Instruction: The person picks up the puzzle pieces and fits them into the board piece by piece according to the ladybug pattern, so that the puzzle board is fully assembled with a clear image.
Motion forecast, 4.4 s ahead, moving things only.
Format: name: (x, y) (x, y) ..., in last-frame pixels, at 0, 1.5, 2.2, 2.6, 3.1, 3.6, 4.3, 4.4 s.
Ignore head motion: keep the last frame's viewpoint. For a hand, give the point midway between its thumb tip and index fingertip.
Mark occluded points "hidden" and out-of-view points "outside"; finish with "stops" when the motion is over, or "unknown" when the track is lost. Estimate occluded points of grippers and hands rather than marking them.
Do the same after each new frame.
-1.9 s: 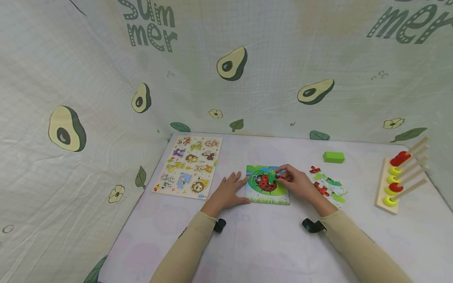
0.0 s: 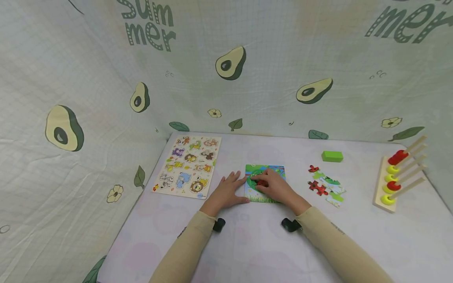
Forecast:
right hand: (255, 185) (264, 183) (286, 183) (304, 183) (313, 185) stops

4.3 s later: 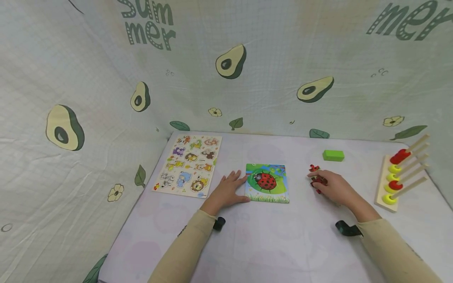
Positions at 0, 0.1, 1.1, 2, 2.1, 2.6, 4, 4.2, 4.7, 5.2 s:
red spotted puzzle piece: (318, 182) (318, 181) (314, 182) (309, 181) (308, 181) (300, 182) (268, 179) stops
right hand: (316, 182) (315, 182) (317, 179) (314, 178) (313, 179) (304, 179) (274, 178) (272, 178) (271, 180) (267, 183)

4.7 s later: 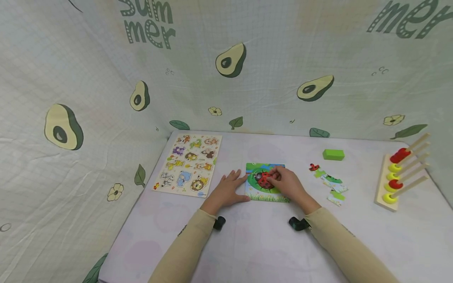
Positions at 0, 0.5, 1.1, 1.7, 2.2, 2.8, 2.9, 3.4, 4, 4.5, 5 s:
right hand: (271, 179) (267, 182) (268, 183) (268, 184) (268, 184) (269, 182) (273, 181) (293, 183) (319, 181) (323, 173) (323, 173)

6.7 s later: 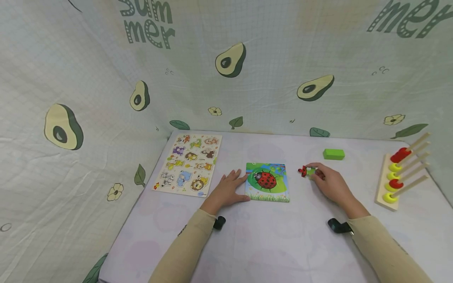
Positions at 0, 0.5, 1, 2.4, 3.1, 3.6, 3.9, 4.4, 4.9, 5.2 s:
red and light green puzzle piece: (307, 171) (296, 176) (284, 179) (279, 181) stops
right hand: (314, 173) (305, 175) (293, 178) (281, 184) (280, 184) (280, 184) (281, 184) (292, 184) (307, 184) (318, 183)

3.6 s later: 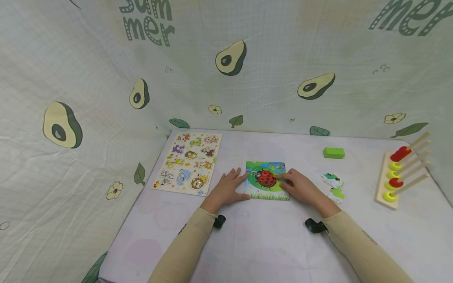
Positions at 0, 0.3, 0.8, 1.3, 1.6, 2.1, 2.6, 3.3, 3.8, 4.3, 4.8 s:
white and dark green puzzle piece: (333, 178) (333, 178) (333, 178) (333, 178) (333, 178) (333, 178) (331, 178) (331, 178) (331, 178) (331, 178) (323, 179)
right hand: (280, 183) (281, 183) (292, 182) (307, 182) (318, 181) (335, 182) (338, 182) (339, 182) (340, 181) (339, 179) (329, 179)

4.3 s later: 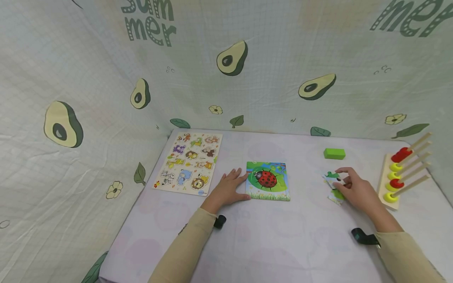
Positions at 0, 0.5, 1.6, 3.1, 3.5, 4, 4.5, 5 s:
white and dark green puzzle piece: (332, 178) (324, 180) (292, 182) (257, 189) stops
right hand: (340, 180) (330, 180) (298, 183) (262, 191) (259, 192) stops

